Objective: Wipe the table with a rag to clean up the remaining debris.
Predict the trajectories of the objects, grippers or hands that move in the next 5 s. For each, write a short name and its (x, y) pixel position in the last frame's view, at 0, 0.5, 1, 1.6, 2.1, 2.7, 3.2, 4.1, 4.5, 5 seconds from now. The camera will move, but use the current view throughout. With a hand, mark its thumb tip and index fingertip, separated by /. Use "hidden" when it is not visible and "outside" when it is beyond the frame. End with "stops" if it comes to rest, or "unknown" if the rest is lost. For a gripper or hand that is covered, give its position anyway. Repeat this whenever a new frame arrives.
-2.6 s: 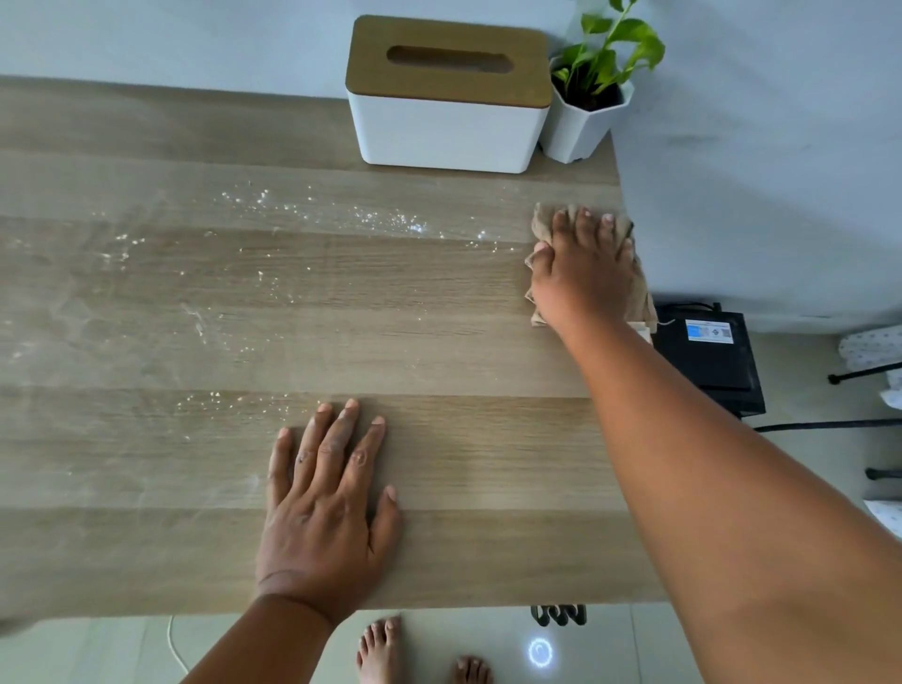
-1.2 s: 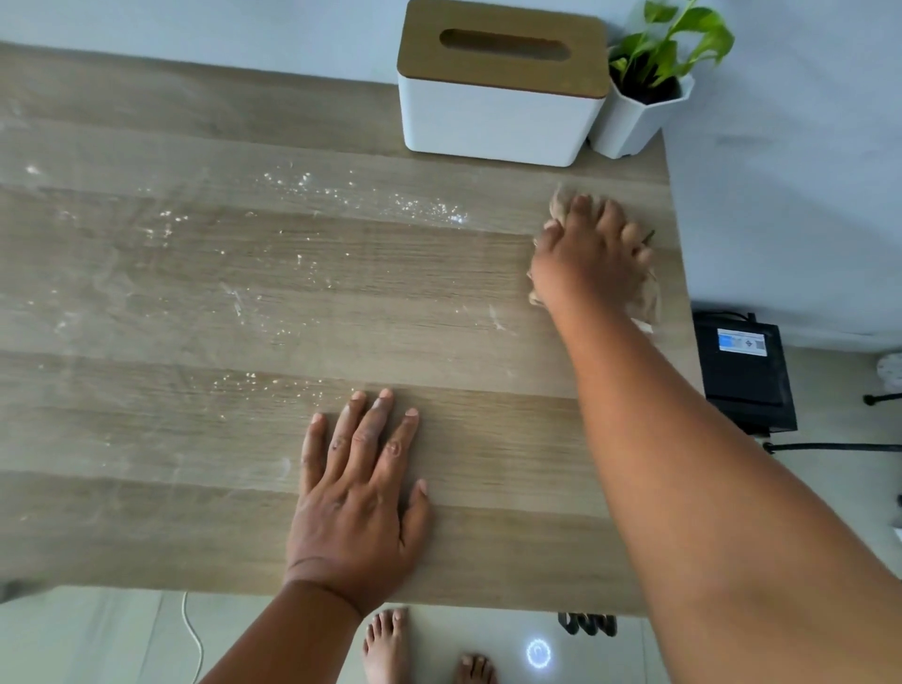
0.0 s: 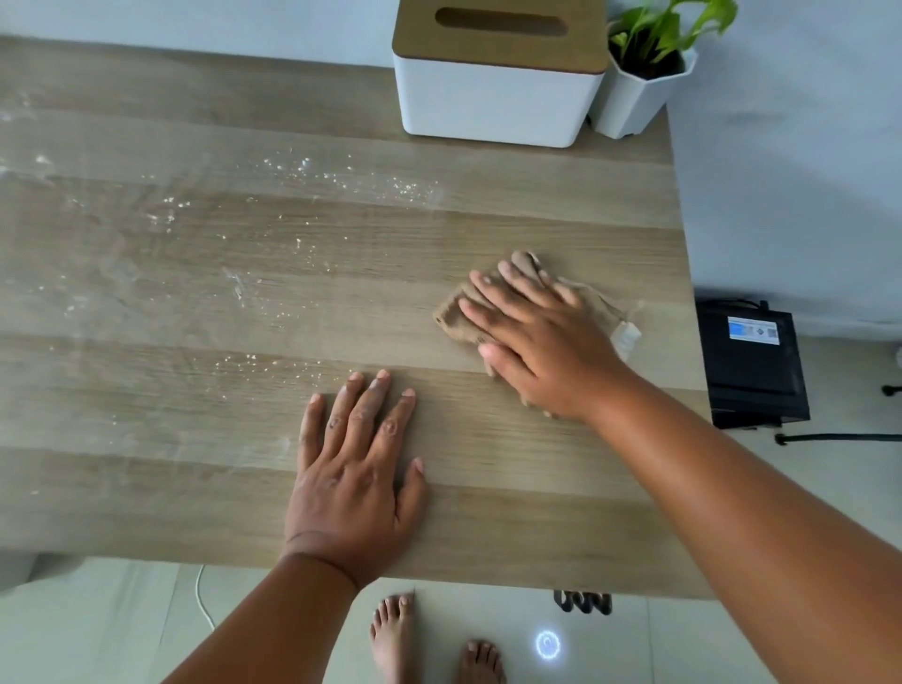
tan cleaning rag: (533, 324) (553, 247) (604, 419) (549, 472) (589, 416) (672, 440) (498, 267) (462, 221) (562, 278) (460, 274)
right hand: (487, 344)/(469, 303) (491, 221)/(507, 190) (554, 434)/(539, 376) (487, 514)/(466, 454) (525, 395)/(533, 347) (616, 413)/(623, 363) (447, 257)/(460, 215) (408, 219)/(414, 181) (517, 270)/(515, 231) (408, 300)/(395, 261)

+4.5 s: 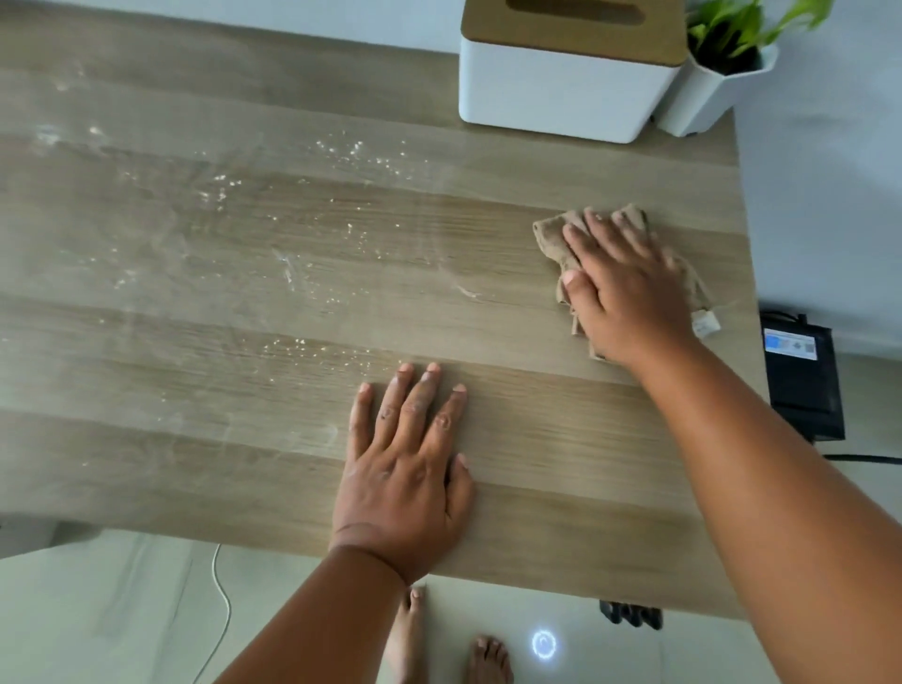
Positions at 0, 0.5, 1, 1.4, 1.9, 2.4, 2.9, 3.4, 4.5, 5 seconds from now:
tan cleaning rag: (620, 278) (514, 268) (634, 287) (552, 362) (572, 401) (568, 408) (568, 408) (581, 413) (350, 430) (406, 426)
left hand: (456, 457)/(452, 389) (454, 458)/(452, 389) (453, 459)/(453, 388) (451, 457)/(451, 389) (453, 458)/(450, 391) (452, 458)/(450, 389) (458, 458)/(449, 389) (619, 412)/(597, 339) (436, 427)/(364, 356) (446, 454)/(456, 392)
right hand: (575, 268)/(573, 226) (461, 292)/(448, 252) (580, 266)/(587, 228) (494, 379)/(489, 329) (508, 414)/(514, 362) (666, 443)/(669, 401) (620, 453)/(658, 386) (639, 451)/(657, 387) (571, 399)/(584, 338) (528, 303)/(571, 261)

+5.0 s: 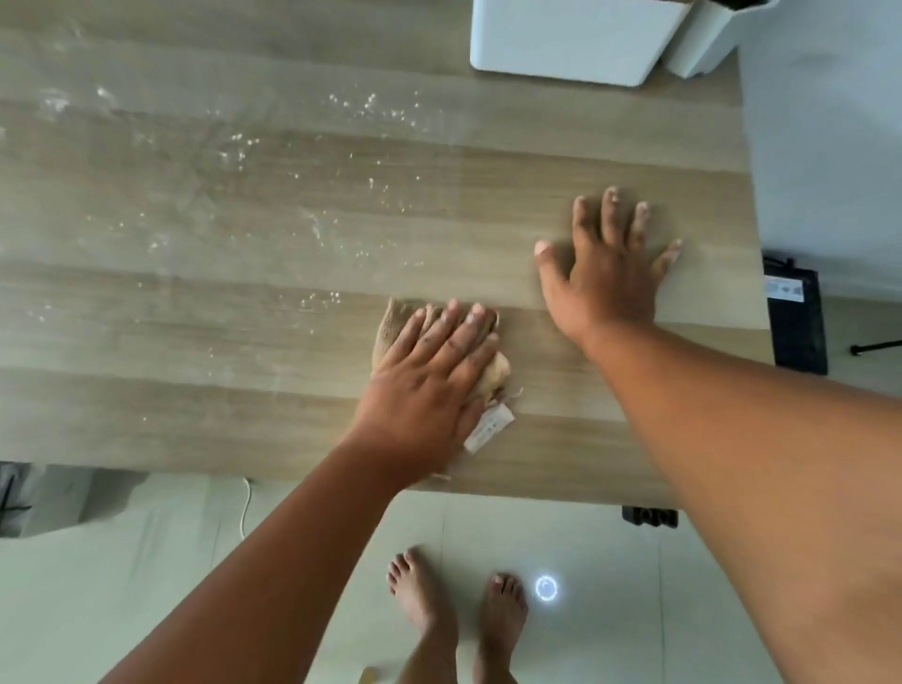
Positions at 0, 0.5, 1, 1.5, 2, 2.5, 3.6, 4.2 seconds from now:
tan cleaning rag: (440, 369) (424, 272) (311, 299) (445, 276) (403, 165) (375, 249) (507, 152) (514, 143)
left hand: (482, 389)/(486, 334) (499, 271)/(458, 216) (376, 307)/(352, 256) (485, 298)/(491, 249) (463, 157)/(444, 116) (418, 258)/(409, 214) (546, 147)/(545, 104) (556, 155)/(565, 114)
right hand: (547, 249)/(585, 207) (551, 238)/(585, 203) (548, 236)/(587, 201) (557, 241)/(587, 200) (555, 238)/(587, 196) (565, 239)/(587, 198) stops

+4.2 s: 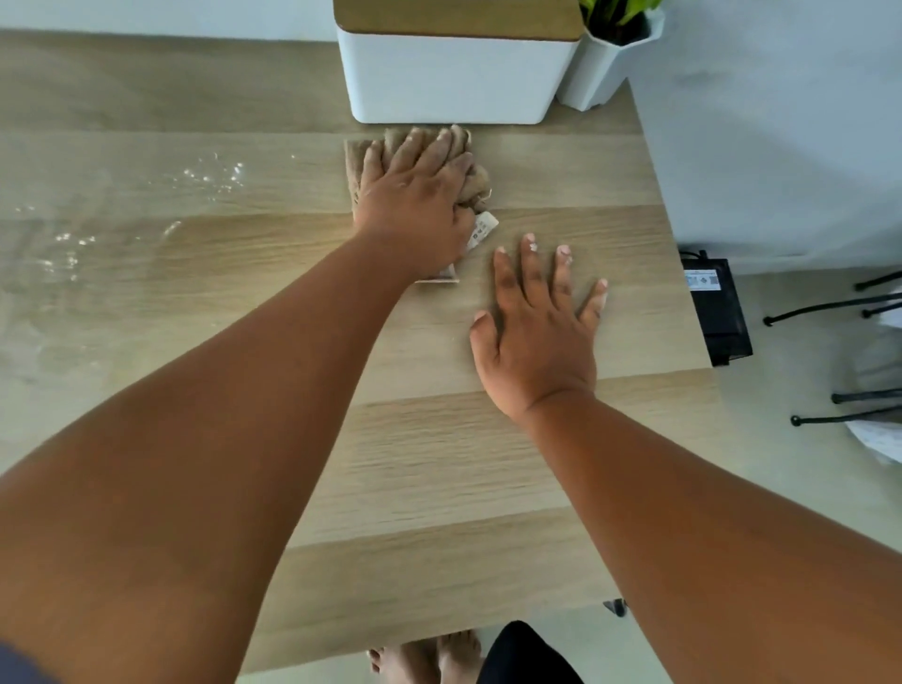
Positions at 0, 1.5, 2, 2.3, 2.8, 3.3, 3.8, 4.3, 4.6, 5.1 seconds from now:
tan cleaning rag: (416, 197) (252, 232) (246, 212) (295, 343) (271, 286) (300, 342) (326, 353) (229, 292) (188, 212) (226, 325)
left hand: (463, 210)/(465, 161) (296, 250)/(308, 193) (314, 232)/(294, 168) (336, 382)/(346, 303) (336, 309)/(305, 242) (375, 353)/(338, 294) (371, 367)/(352, 307) (285, 281)/(246, 233) (243, 204)/(210, 154) (303, 345)/(271, 279)

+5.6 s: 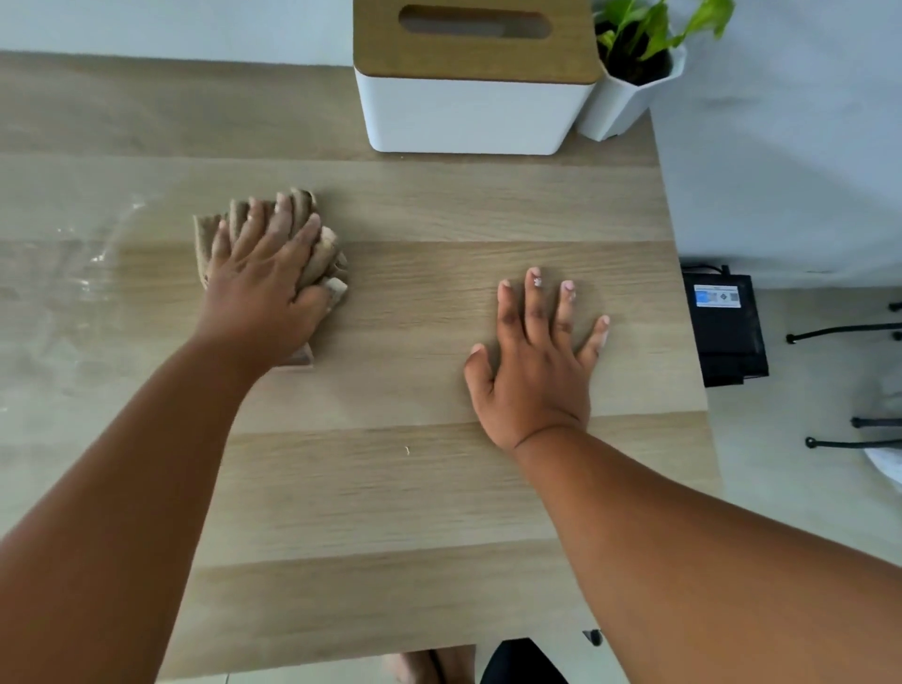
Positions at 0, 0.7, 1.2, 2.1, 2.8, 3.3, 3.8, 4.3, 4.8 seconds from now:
tan cleaning rag: (271, 265) (278, 479) (388, 457) (327, 293) (368, 270) (347, 393) (267, 539) (33, 663) (21, 522)
left hand: (332, 283)/(308, 221) (319, 504)/(329, 440) (422, 489)/(435, 427) (388, 304)/(370, 247) (414, 279)/(406, 225) (391, 421)/(392, 356) (318, 579)/(323, 497) (130, 648)/(83, 580) (124, 503)/(53, 438)
right hand: (482, 344)/(510, 285) (486, 344)/(510, 284) (484, 346)/(510, 285) (484, 346)/(512, 287) (484, 347)/(513, 288) (473, 356)/(503, 298) (376, 413)/(378, 381) (238, 434)/(268, 369) (246, 426)/(271, 357)

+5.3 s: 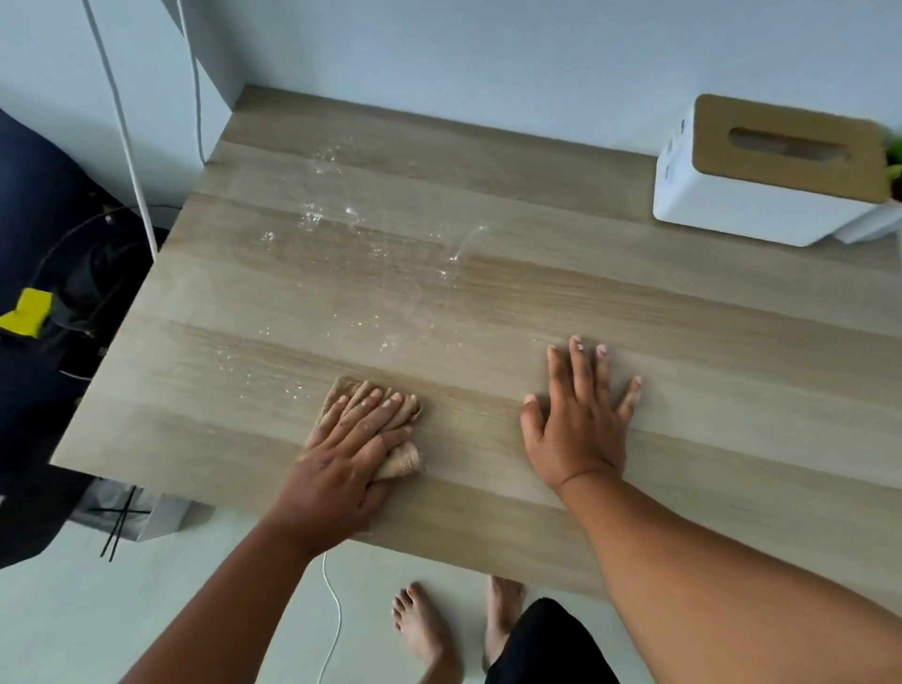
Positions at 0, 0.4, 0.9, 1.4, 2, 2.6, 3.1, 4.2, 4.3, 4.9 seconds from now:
tan cleaning rag: (366, 437) (428, 343) (384, 353) (443, 350) (452, 279) (416, 248) (438, 290) (455, 201) (470, 205) (471, 173)
left hand: (394, 465)/(405, 423) (475, 370)/(466, 317) (415, 375)/(418, 339) (462, 388)/(484, 337) (498, 306)/(492, 255) (458, 270)/(451, 221) (459, 319)/(475, 274) (494, 223)/(492, 182) (509, 226)/(510, 187) (508, 192)/(507, 155)

